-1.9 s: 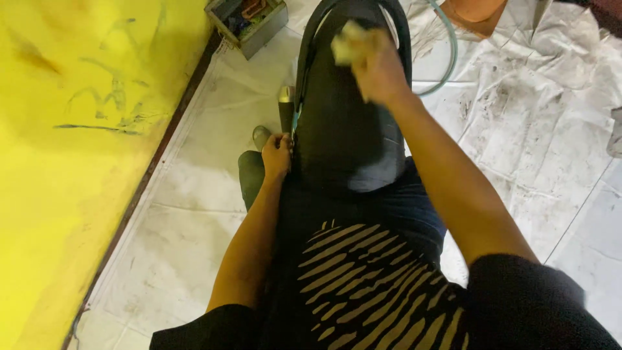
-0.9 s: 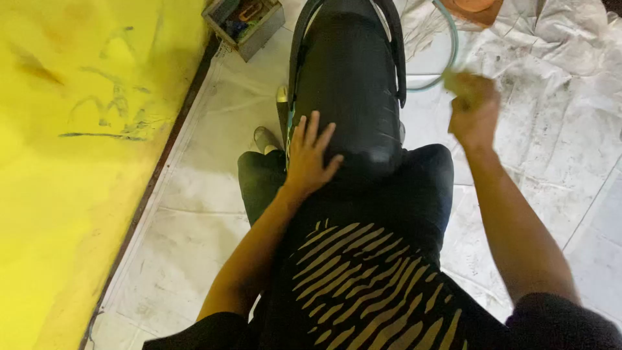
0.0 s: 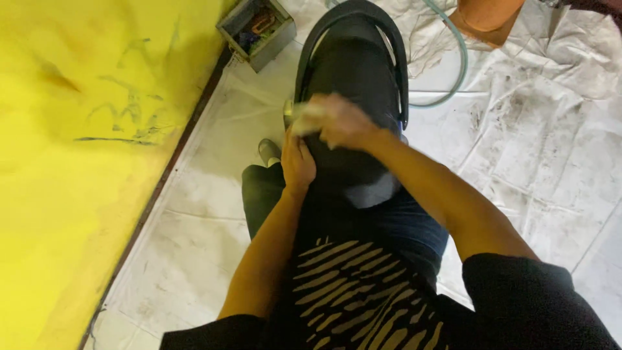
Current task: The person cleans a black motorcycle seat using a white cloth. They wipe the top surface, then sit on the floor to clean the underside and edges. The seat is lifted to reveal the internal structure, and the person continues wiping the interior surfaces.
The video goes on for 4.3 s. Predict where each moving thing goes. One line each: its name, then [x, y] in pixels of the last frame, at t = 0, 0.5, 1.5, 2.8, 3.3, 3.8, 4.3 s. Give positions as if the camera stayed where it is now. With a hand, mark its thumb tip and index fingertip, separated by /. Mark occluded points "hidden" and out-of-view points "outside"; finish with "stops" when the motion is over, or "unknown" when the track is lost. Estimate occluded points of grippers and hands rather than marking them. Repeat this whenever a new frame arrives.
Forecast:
white cloth: [307, 118] [323, 93] [349, 143] [335, 123] [355, 64] [368, 114] [342, 135]
left hand: [297, 139]/[304, 143] [301, 142]/[303, 126] [347, 145]/[327, 130] [345, 142]/[356, 126] [379, 75]/[393, 59] [380, 139]/[391, 133] [341, 134]/[341, 133]
right hand: [322, 135]/[301, 132] [337, 107]/[330, 95] [402, 146]/[397, 135] [389, 142]/[391, 117] [392, 141]/[393, 118] [403, 151]/[393, 129] [381, 144]/[402, 124]

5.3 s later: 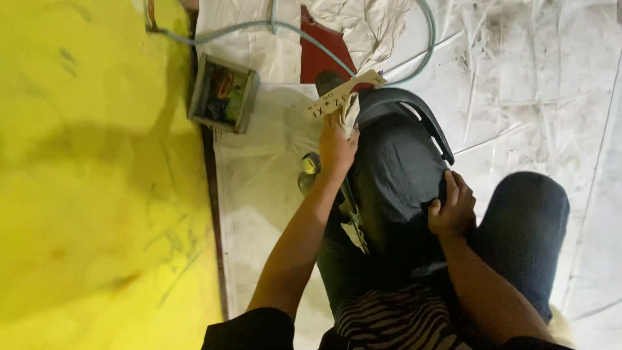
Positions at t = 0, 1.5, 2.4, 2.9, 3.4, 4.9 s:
white cloth: [349, 113] [336, 195] [478, 325] [494, 257] [481, 226] [479, 268]
left hand: [355, 127]/[340, 111] [347, 201]/[337, 187] [440, 202]/[438, 178] [452, 171]/[460, 145] [461, 163]/[466, 145] [478, 166]/[471, 150]
right hand: [435, 200]/[448, 170] [390, 249]/[415, 236] [490, 317]/[477, 309] [485, 252]/[488, 239] [469, 218]/[492, 209] [483, 271]/[472, 264]

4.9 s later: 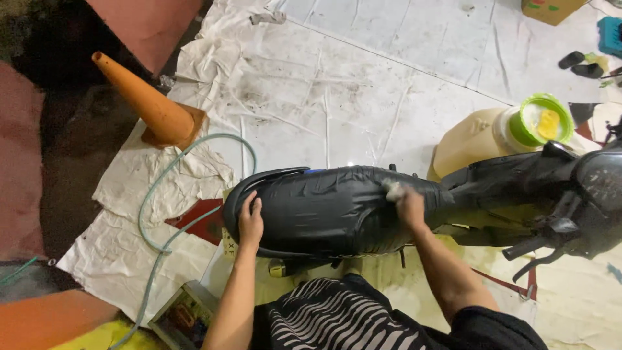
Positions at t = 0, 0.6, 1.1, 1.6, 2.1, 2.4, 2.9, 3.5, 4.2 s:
white cloth: [394, 191] [301, 188] [287, 207] [379, 174] [298, 175] [382, 168] [396, 172] [416, 188] [290, 176]
left hand: [257, 195]/[255, 189] [250, 194]/[258, 187] [249, 195]/[256, 188] [269, 204]/[246, 192] [264, 207]/[249, 194] [264, 208]/[251, 193] [265, 209]/[252, 196] [266, 202]/[248, 193] [252, 194]/[258, 187]
right hand: [397, 188]/[389, 194] [304, 197]/[295, 188] [287, 216]/[285, 210] [379, 178]/[378, 170] [303, 173]/[297, 174] [385, 171]/[381, 167] [397, 166]/[390, 163] [419, 193]/[413, 188] [289, 187]/[279, 177]

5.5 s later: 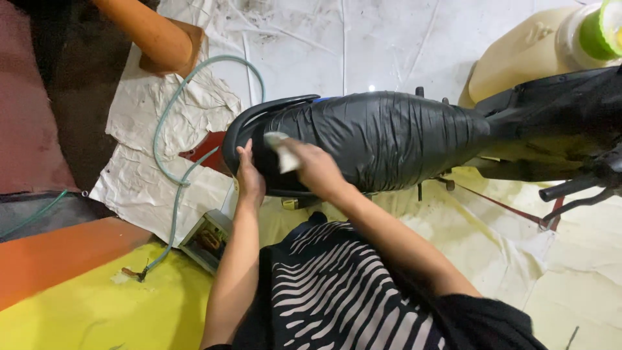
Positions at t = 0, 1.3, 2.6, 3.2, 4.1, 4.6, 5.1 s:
white cloth: [283, 152] [400, 136] [355, 195] [347, 129] [312, 100] [367, 108] [462, 135]
left hand: [237, 144]/[251, 132] [265, 159]/[242, 152] [231, 143]/[245, 134] [242, 138]/[230, 127] [238, 139]/[227, 129] [235, 145]/[221, 134] [235, 143]/[219, 135]
right hand: [298, 168]/[293, 147] [400, 148]/[386, 143] [353, 215]/[339, 207] [348, 157]/[351, 131] [314, 109]/[309, 94] [372, 111]/[369, 108] [455, 143]/[457, 133]

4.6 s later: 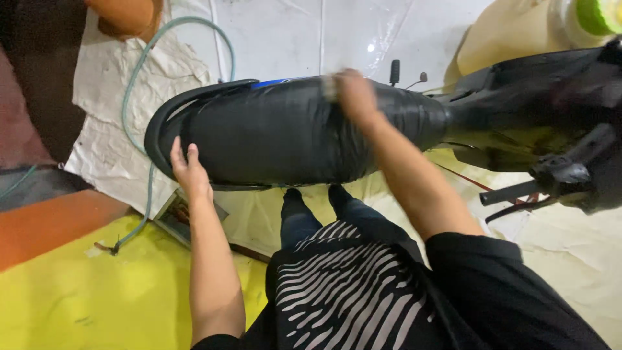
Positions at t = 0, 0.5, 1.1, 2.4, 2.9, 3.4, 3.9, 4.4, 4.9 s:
white cloth: [332, 87] [439, 104] [330, 168] [481, 236] [556, 256] [520, 235] [433, 206] [417, 184] [432, 181]
black motorcycle seat: [306, 131] [306, 131] [318, 121] [620, 184] outside outside outside stops
black motorcycle handlebar: [578, 170] [578, 170] [578, 170] [578, 170] [578, 170] [578, 170] [578, 170] outside outside
left hand: [194, 145]/[177, 135] [194, 143]/[176, 136] [205, 133]/[191, 134] outside outside [488, 206]/[503, 184] [446, 192]/[438, 178] [427, 161]/[419, 157] [439, 165]/[440, 156]
right hand: [338, 90]/[335, 87] [432, 114]/[434, 102] [336, 160]/[337, 154] [489, 240]/[511, 215] [551, 275]/[579, 248] [516, 256]/[528, 225] [458, 208]/[458, 206] [588, 240]/[564, 234] outside

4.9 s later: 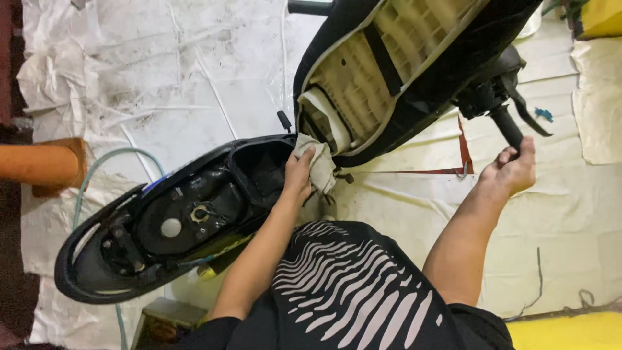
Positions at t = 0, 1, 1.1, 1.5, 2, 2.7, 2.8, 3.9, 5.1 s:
white cloth: [317, 163] [298, 117] [302, 116] [318, 143] [330, 138] [318, 155] [316, 164] [263, 170] [275, 138]
black motorcycle handlebar: [489, 87] [458, 106] stops
left hand: [310, 147]/[312, 143] [296, 105]/[292, 109] [298, 103]/[290, 108] [323, 136]/[317, 136] [334, 136]/[333, 139] [322, 145]/[317, 147] [313, 152]/[317, 158] [248, 143]/[261, 159] [241, 141]/[246, 138]
right hand: [531, 141]/[527, 143] [343, 165]/[337, 158] [338, 166]/[331, 158] [327, 164]/[331, 146] [320, 178]/[327, 155] [305, 179]/[321, 163] [297, 183]/[325, 156] [286, 178]/[282, 167] [262, 129]/[262, 125]

